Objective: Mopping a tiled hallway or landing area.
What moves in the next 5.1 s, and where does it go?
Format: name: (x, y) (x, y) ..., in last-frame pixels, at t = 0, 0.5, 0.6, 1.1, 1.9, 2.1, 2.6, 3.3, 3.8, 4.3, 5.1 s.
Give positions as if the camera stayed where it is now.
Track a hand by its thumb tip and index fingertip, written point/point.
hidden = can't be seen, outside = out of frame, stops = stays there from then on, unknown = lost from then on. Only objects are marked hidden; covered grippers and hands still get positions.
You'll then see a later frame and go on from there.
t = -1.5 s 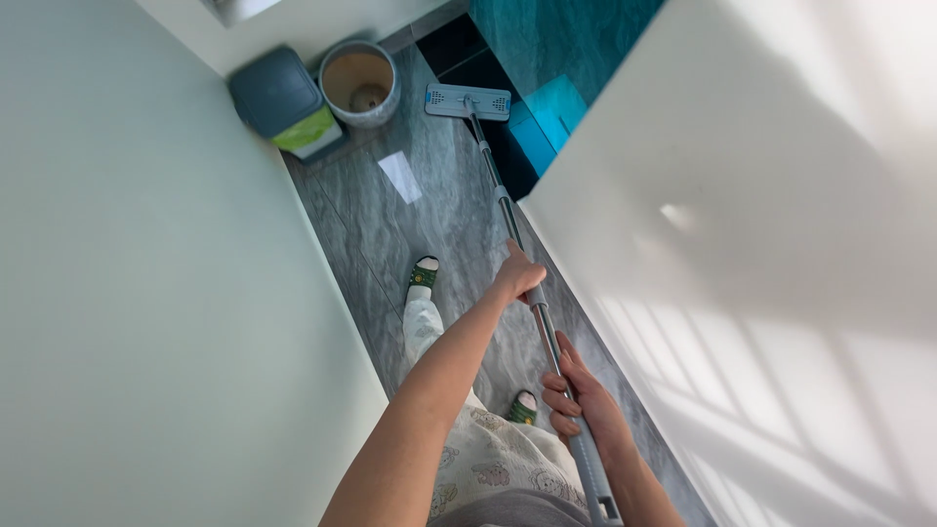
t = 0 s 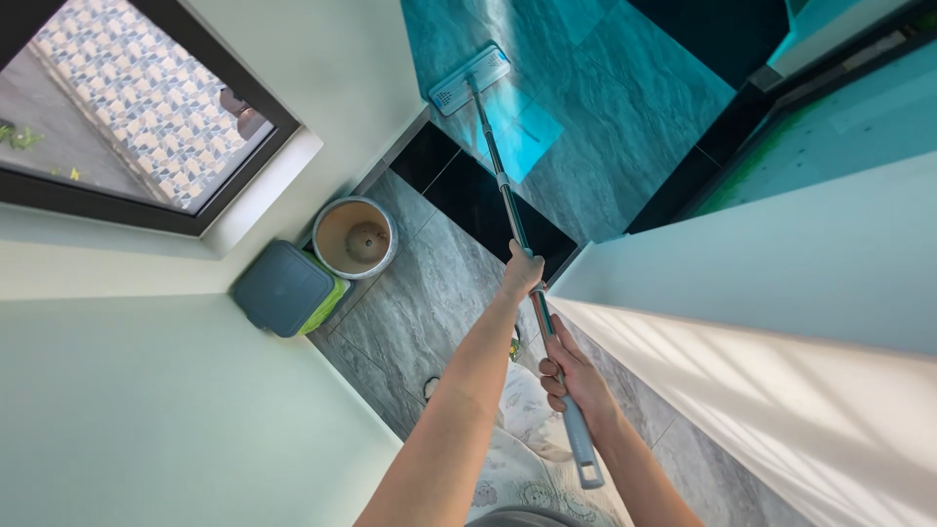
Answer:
flat mop with metal handle: (512, 212) (513, 318) (510, 355) (526, 261) (470, 274) (455, 268) (468, 181) (501, 198) (489, 111) (503, 4) outside
left hand: (540, 259)/(520, 245) (568, 457)/(560, 458) (562, 503)/(558, 506) (562, 368)/(549, 359) (504, 374)/(495, 363) (494, 363)/(489, 361) (506, 243)/(497, 242) (559, 297)/(545, 290) (522, 183)/(515, 181) (538, 81)/(535, 84) outside

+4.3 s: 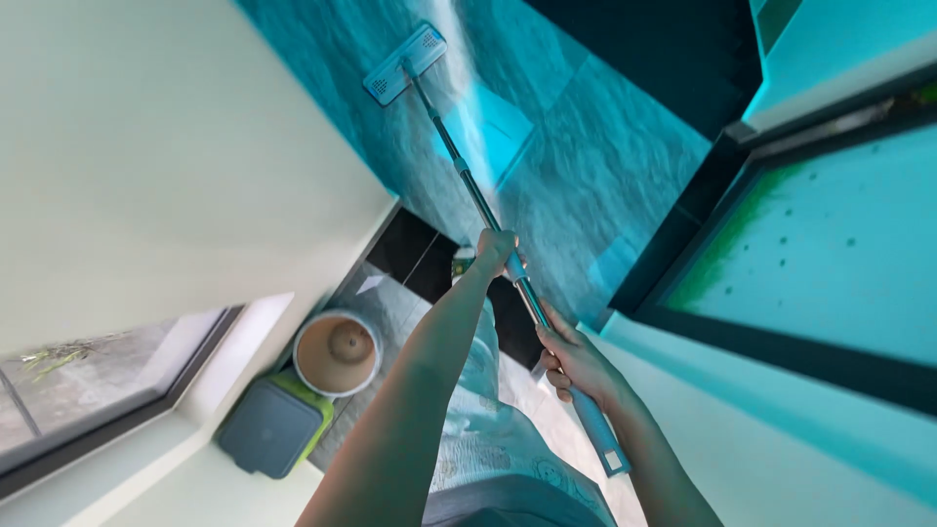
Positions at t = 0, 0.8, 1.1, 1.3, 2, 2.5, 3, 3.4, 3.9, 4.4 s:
flat mop with metal handle: (476, 193) outside outside outside outside outside outside outside outside outside
left hand: (517, 234)/(514, 236) (516, 17)/(492, 27) (584, 17)/(570, 23) (679, 22)/(663, 29) outside outside outside outside outside outside
right hand: (540, 325)/(542, 294) (572, 8)/(554, 13) outside outside outside outside outside outside outside outside

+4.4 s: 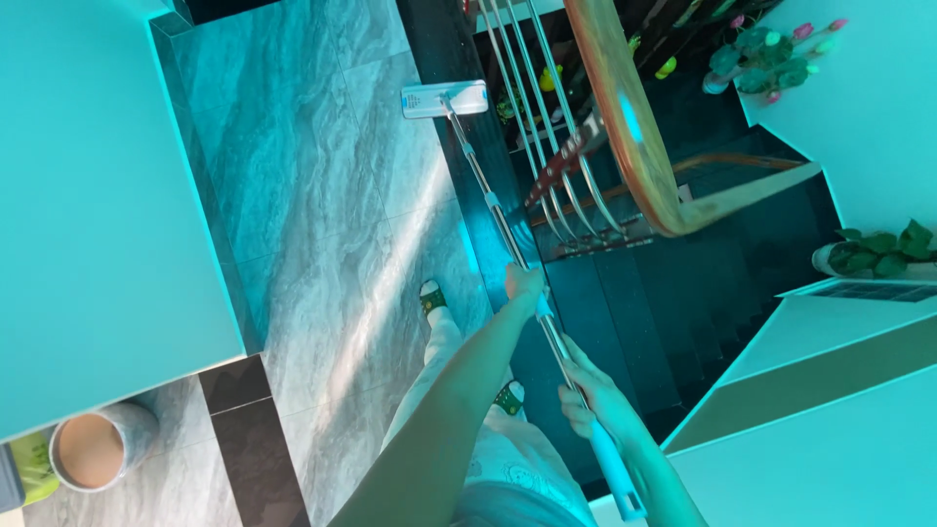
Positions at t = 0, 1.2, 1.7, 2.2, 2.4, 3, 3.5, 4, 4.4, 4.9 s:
flat mop with metal handle: (495, 209) (338, 46) outside (317, 88) (319, 169) (287, 122) outside (182, 23) (148, 177) (77, 134)
left hand: (538, 273)/(524, 273) (402, 146)/(403, 148) (375, 68)/(360, 77) (368, 242)/(357, 236) (408, 393)/(395, 382) (394, 298)/(386, 301) (265, 57)/(271, 73) (241, 142)/(248, 152) (198, 374)/(212, 362) (100, 299)/(119, 297)
right hand: (567, 363)/(561, 340) (382, 134)/(377, 130) (367, 45)/(355, 29) (366, 183)/(347, 172) (372, 290)/(359, 281) (355, 224)/(349, 218) (278, 45)/(234, 31) (254, 125)/(227, 114) (241, 312)/(232, 309) (151, 254)/(151, 246)

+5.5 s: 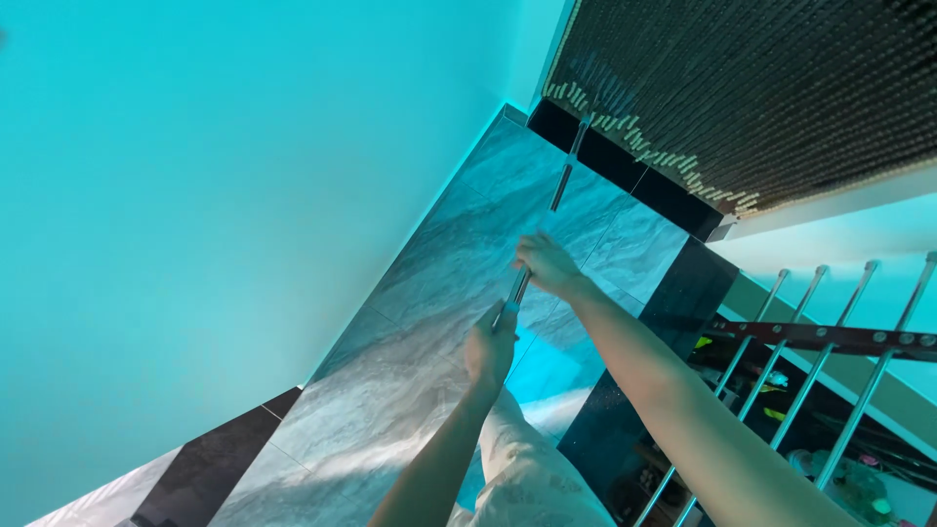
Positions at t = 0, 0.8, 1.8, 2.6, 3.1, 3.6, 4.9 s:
flat mop with metal handle: (561, 190) (479, 292) (406, 387) (371, 346) (323, 359) (364, 386) (374, 336)
left hand: (513, 312)/(500, 303) (408, 464)/(407, 436) outside (263, 510)/(280, 479) (242, 466)/(256, 440) (282, 511)/(288, 482) (389, 365)/(388, 323)
right hand: (514, 269)/(523, 264) (438, 382)/(433, 369) (388, 497)/(371, 494) (332, 411)/(313, 408) (309, 438)/(321, 413) (320, 488)/(352, 457) (280, 465)/(284, 447)

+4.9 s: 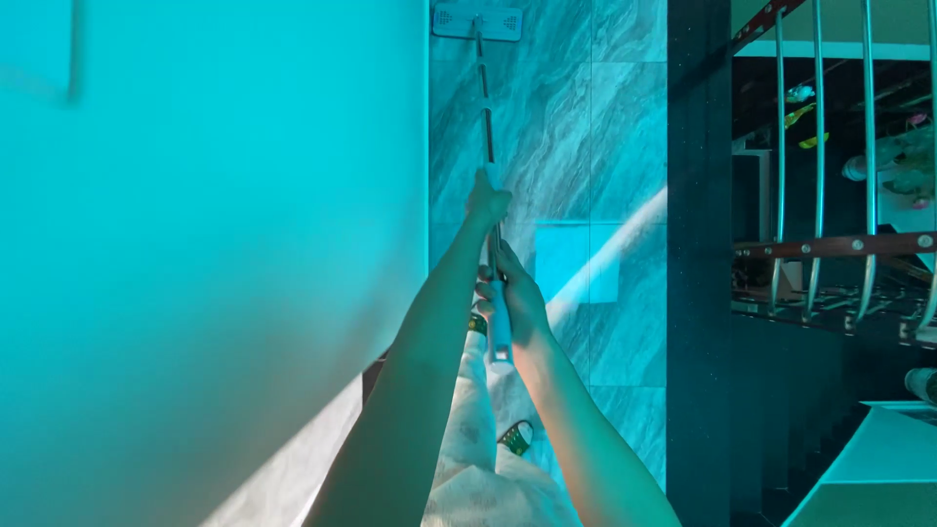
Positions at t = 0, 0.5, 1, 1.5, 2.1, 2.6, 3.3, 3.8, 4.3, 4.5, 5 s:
flat mop with metal handle: (489, 139) (497, 73) (520, 137) (541, 319) (550, 310) (532, 109) (545, 84) (582, 259) (600, 310) (605, 291) (602, 113)
left hand: (505, 195)/(479, 166) (512, 135)/(483, 107) (542, 205)/(525, 162) (578, 395)/(553, 344) (594, 374)/(568, 329) (550, 168)/(537, 136) (560, 148)/(551, 118) (606, 332)/(594, 292) (631, 373)/(606, 349) (638, 343)/(607, 320) (618, 163)/(589, 151)
right hand: (499, 251)/(490, 242) (509, 147)/(498, 145) (541, 228)/(534, 216) (590, 479)/(580, 443) (611, 458)/(592, 438) (554, 185)/(548, 189) (570, 159)/(560, 155) (624, 388)/(609, 374) (624, 443)/(644, 390) (638, 418)/(653, 364) (622, 204)/(641, 158)

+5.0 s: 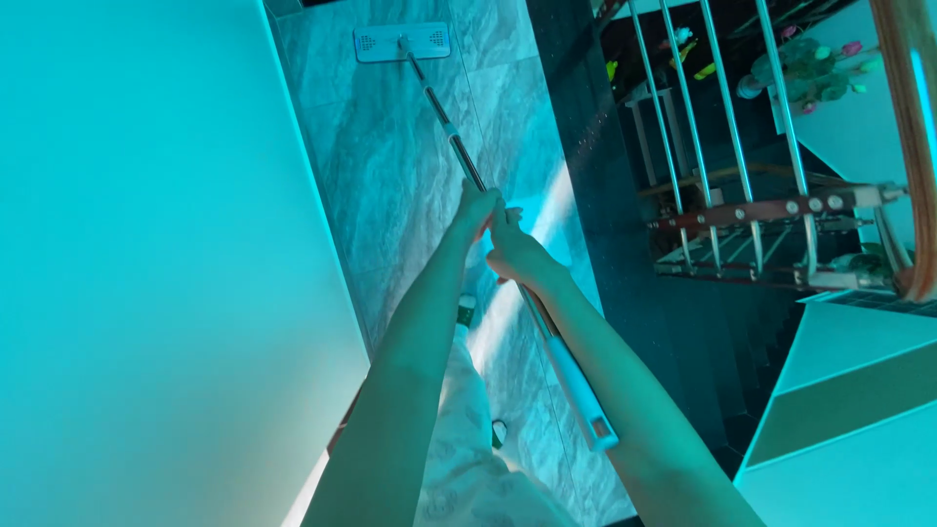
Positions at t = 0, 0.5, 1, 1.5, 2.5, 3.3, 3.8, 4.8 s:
flat mop with metal handle: (463, 157) (449, 64) (467, 161) (532, 316) (493, 72) (562, 199) (632, 314) (590, 10)
left hand: (498, 194)/(469, 182) (484, 97)/(470, 96) (495, 197)/(491, 212) (586, 395)/(565, 382) (486, 161)/(474, 166) (594, 230)/(553, 219) (672, 399)/(625, 359) (556, 125)/(549, 140)
right hand: (499, 257)/(506, 204) (483, 126)/(490, 106) (501, 253)/(505, 226) (607, 499)/(611, 450) (517, 138)/(517, 142) (615, 312)/(619, 278) (731, 504)/(733, 458) (617, 80)/(622, 56)

